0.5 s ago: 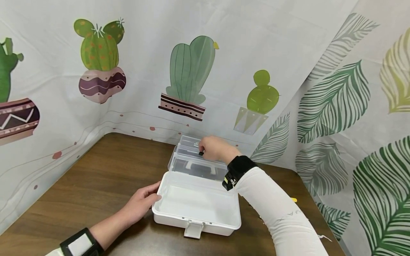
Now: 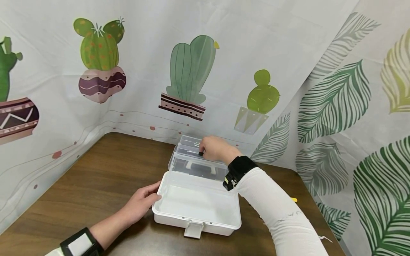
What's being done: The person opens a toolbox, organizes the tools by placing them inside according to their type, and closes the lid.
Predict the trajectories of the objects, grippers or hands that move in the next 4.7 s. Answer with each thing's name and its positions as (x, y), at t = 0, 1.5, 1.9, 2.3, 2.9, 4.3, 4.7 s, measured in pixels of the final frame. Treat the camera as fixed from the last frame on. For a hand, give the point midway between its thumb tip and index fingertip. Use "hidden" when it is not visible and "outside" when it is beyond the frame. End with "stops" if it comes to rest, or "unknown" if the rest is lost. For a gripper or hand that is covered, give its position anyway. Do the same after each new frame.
right hand: (201, 154) (205, 154) (212, 153) (234, 154) (264, 167) (269, 190) (268, 189)

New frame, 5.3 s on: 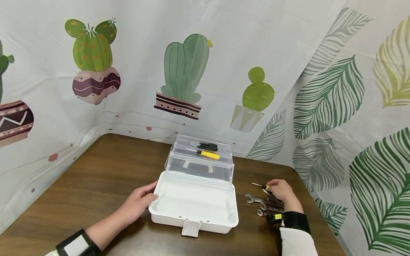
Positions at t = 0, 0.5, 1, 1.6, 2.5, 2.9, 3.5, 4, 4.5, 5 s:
yellow-handled screwdriver: (267, 187) (267, 187) (267, 186) (268, 185) (270, 177) (269, 171) (263, 163) (249, 151) (227, 136) (209, 139)
right hand: (266, 186) (266, 186) (266, 186) (267, 186) (269, 180) (267, 173) (261, 165) (247, 153) (226, 139) (209, 141)

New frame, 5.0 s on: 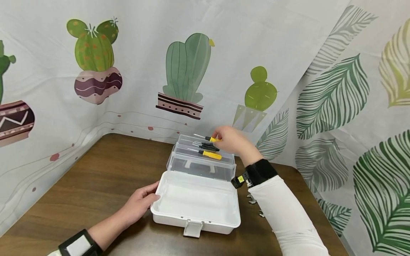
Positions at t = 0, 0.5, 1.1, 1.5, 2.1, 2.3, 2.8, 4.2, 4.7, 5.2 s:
yellow-handled screwdriver: (211, 139) (203, 150) (201, 154) stops
right hand: (211, 141) (204, 151) (201, 155) (202, 155) (204, 155) (203, 156) (203, 156) (269, 177) (278, 191) (280, 193)

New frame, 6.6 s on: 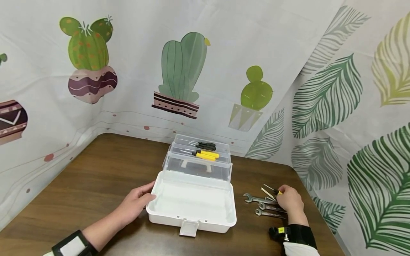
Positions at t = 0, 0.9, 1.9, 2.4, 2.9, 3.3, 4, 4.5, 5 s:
yellow-handled screwdriver: (279, 192) (278, 186) (272, 169) (257, 146) (228, 135) (208, 144) (199, 154) stops
right hand: (276, 193) (275, 187) (269, 170) (254, 149) (227, 140) (207, 147) (197, 157) stops

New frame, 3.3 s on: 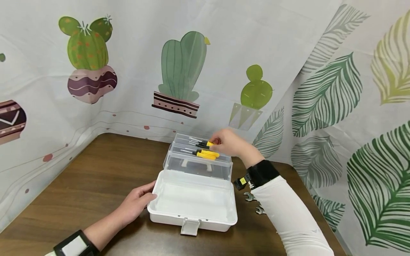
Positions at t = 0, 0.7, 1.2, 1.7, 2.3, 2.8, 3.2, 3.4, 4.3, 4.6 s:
yellow-handled screwdriver: (208, 144) (199, 154) stops
right hand: (207, 147) (198, 157) (198, 156) (198, 157) (198, 158) (201, 154) (228, 158) (249, 165) (266, 190) (266, 191)

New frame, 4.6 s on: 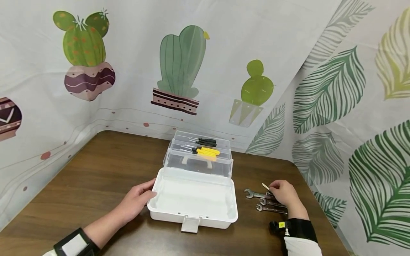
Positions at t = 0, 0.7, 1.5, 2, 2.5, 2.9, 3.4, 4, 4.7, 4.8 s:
small metal hex key: hidden hidden (266, 186) (266, 186) (269, 181) (271, 173) (271, 166) (264, 163) (215, 151) (207, 151)
right hand: (267, 188) (268, 188) (267, 189) (266, 189) (267, 184) (268, 177) (268, 170) (259, 167) (213, 153) (207, 154)

